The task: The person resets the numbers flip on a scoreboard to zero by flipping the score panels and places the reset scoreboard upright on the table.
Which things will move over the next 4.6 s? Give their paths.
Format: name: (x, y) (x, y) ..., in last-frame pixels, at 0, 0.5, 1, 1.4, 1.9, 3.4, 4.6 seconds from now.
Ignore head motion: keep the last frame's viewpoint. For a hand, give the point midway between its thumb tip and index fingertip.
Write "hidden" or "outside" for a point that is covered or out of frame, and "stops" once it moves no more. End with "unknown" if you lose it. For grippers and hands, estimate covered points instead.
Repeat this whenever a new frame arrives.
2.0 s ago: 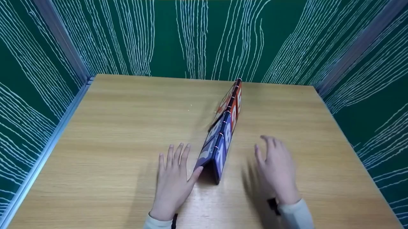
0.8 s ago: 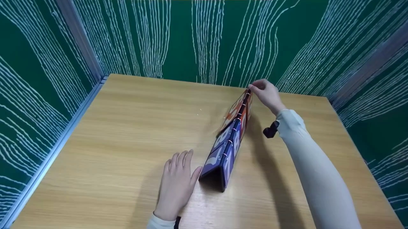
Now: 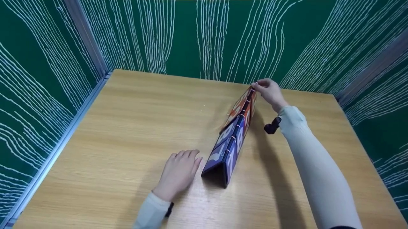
blue score card with white 7 and 9: (216, 156) (216, 156) (216, 156) (217, 154) (218, 154) (216, 152) (206, 140)
left hand: (208, 153) (220, 141) (219, 157) (219, 160) (220, 161) (216, 153) (201, 125)

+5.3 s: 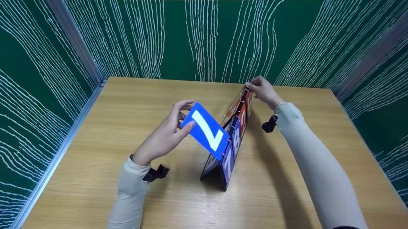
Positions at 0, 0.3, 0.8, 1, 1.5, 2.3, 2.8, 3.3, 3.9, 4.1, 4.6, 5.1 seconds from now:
blue score card with white 7 and 9: (207, 130) (213, 128) (228, 127) (241, 131) (258, 154) (246, 168) hidden hidden hidden (228, 165) stops
left hand: (203, 112) (216, 113) (238, 129) (243, 137) (256, 158) (256, 178) (256, 179) (260, 173) (257, 159) (247, 146) (218, 134) (216, 141)

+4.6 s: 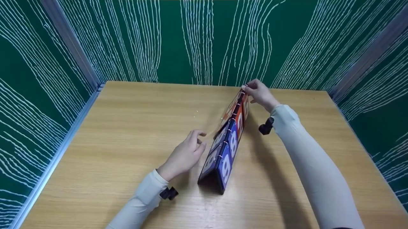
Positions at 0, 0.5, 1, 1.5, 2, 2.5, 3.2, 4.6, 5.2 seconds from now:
blue score card with white 9 and 0: (210, 162) (210, 162) (210, 162) (210, 162) (211, 162) (210, 162) (208, 161) (198, 153) (196, 148)
left hand: (214, 137) (213, 144) (215, 151) (216, 153) (216, 155) (215, 156) (217, 150) (195, 136) (191, 128)

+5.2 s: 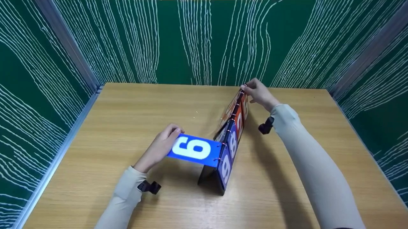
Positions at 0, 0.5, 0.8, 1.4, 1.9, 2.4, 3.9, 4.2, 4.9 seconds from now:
blue score card with white 9 and 0: (195, 149) (195, 143) (198, 139) (203, 135) (211, 134) (213, 133) (250, 157) (250, 165) (235, 170)
left hand: (190, 129) (184, 123) (187, 119) (202, 124) (216, 132) (222, 137) (243, 164) (246, 172) (243, 178)

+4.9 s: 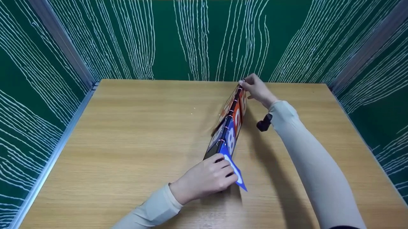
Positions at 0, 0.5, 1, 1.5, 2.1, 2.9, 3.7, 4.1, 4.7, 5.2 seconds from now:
blue score card with white 9 and 0: (233, 169) (225, 154) (220, 164) stops
left hand: (242, 175) (236, 174) (240, 177) (243, 174) (223, 127) (223, 127) (223, 129) (223, 127) (221, 125) (218, 124)

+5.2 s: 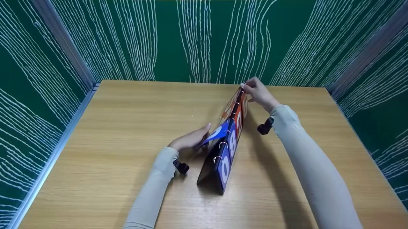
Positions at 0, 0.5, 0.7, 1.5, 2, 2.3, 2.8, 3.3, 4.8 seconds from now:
blue score card with white 8 and 9: (216, 134) (208, 132) (205, 127) (208, 112) (213, 109) (217, 108) (235, 107) (256, 129) (232, 138)
left hand: (219, 126) (207, 123) (199, 114) (198, 96) (215, 103) (223, 108) (239, 120) (241, 134) (242, 139)

